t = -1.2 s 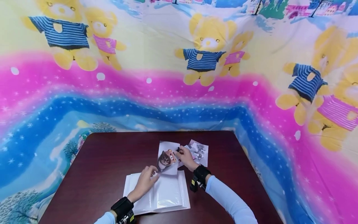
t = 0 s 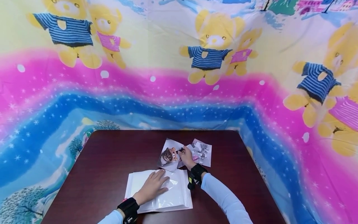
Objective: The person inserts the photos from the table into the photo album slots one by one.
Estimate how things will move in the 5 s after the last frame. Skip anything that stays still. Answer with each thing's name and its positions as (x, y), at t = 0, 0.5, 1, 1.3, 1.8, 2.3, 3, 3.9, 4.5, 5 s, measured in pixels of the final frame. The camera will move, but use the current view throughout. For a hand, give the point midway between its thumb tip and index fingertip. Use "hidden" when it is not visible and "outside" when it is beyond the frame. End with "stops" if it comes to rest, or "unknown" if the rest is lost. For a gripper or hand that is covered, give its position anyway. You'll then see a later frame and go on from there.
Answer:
brown tabby cat photo: (171, 156) (172, 156) (172, 158) (171, 159) (169, 163) (168, 168) (169, 186) hidden hidden hidden
gray photo with pink patch: (190, 152) (190, 152) (190, 152) (190, 152) (190, 152) (190, 152) (190, 152) (190, 152) (190, 152) (182, 156)
left hand: (168, 184) (168, 183) (168, 183) (168, 183) (168, 183) (171, 200) (171, 200) (135, 173) (161, 182) (170, 197)
right hand: (179, 152) (180, 150) (179, 151) (178, 149) (172, 151) (171, 154) (171, 167) (154, 181) (180, 165) (199, 154)

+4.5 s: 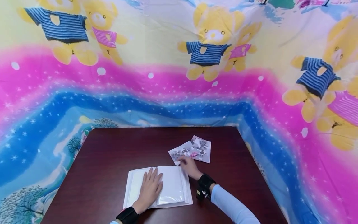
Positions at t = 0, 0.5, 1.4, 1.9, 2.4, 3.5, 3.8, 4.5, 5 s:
gray photo with pink patch: (182, 152) (182, 153) (178, 148) (170, 169) (165, 161) (166, 147) (166, 151) (167, 153) (169, 155)
left hand: (161, 179) (170, 193) (166, 188) (158, 168) (158, 167) (167, 181) stops
right hand: (179, 162) (199, 150) (193, 144) (179, 155) (174, 162) (176, 152) (178, 154) stops

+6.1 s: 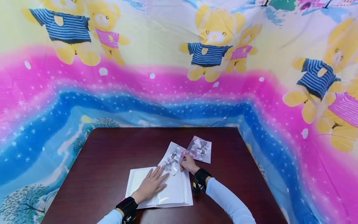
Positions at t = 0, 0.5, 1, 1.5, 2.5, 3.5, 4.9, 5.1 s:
gray photo with pink patch: (173, 159) (169, 161) (169, 168) (169, 184) hidden hidden hidden hidden
gray photo with pink patch: (200, 150) (200, 150) (200, 150) (200, 150) (200, 150) (199, 149) (185, 160) (179, 173)
left hand: (167, 180) (168, 186) (170, 199) (170, 200) (138, 174) (166, 189) (163, 170) (163, 164)
right hand: (181, 162) (175, 158) (173, 154) (173, 166) (160, 177) (208, 160) (194, 153) (186, 162)

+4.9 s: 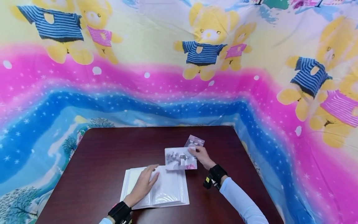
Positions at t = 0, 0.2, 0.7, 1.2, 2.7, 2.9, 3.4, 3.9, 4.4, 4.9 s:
gray photo with pink patch: (181, 159) (175, 172) (167, 165) (168, 152) (165, 153) (168, 154) (169, 154) (165, 160) (165, 169) (165, 183)
left hand: (159, 170) (159, 164) (158, 163) (155, 166) (164, 182) (165, 182) (165, 181) (167, 185) (171, 197) (172, 196)
right hand: (190, 152) (182, 161) (176, 159) (176, 156) (174, 156) (177, 156) (177, 158) (171, 146) (169, 154) (169, 164)

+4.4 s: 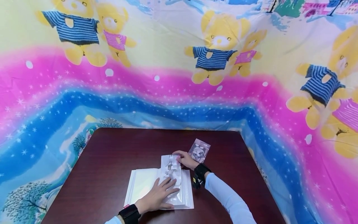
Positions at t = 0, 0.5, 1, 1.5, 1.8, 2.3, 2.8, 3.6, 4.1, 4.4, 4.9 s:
gray photo with pink patch: (171, 171) (171, 185) (167, 180) hidden hidden hidden hidden hidden hidden hidden hidden
gray and white kitten photo: (199, 151) (199, 151) (199, 151) (199, 151) (199, 151) (199, 151) (199, 151) (199, 150) (196, 150) (195, 149) (191, 150)
left hand: (176, 199) (177, 199) (169, 168) (142, 169) (147, 176) (171, 188) (170, 189) (170, 189) (172, 191) (173, 192) (167, 173)
right hand: (175, 157) (174, 167) (168, 159) (163, 171) (173, 169) (195, 157) (193, 161) (202, 160) (202, 161) (202, 157) (198, 145)

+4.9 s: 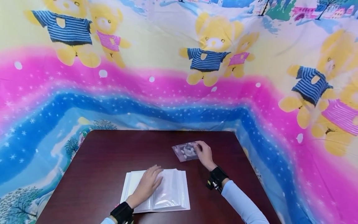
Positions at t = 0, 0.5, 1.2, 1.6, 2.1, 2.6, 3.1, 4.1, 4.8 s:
gray and white kitten photo: (186, 151) (175, 170) (170, 152) (169, 152) (167, 152) (169, 157) (166, 162) (166, 183) (166, 188)
left hand: (163, 175) (166, 172) (156, 166) (167, 187) (166, 187) (166, 186) (166, 186) (168, 203) (133, 185)
right hand: (193, 145) (173, 160) (177, 160) (176, 159) (173, 161) (176, 163) (172, 163) (171, 165) (176, 176)

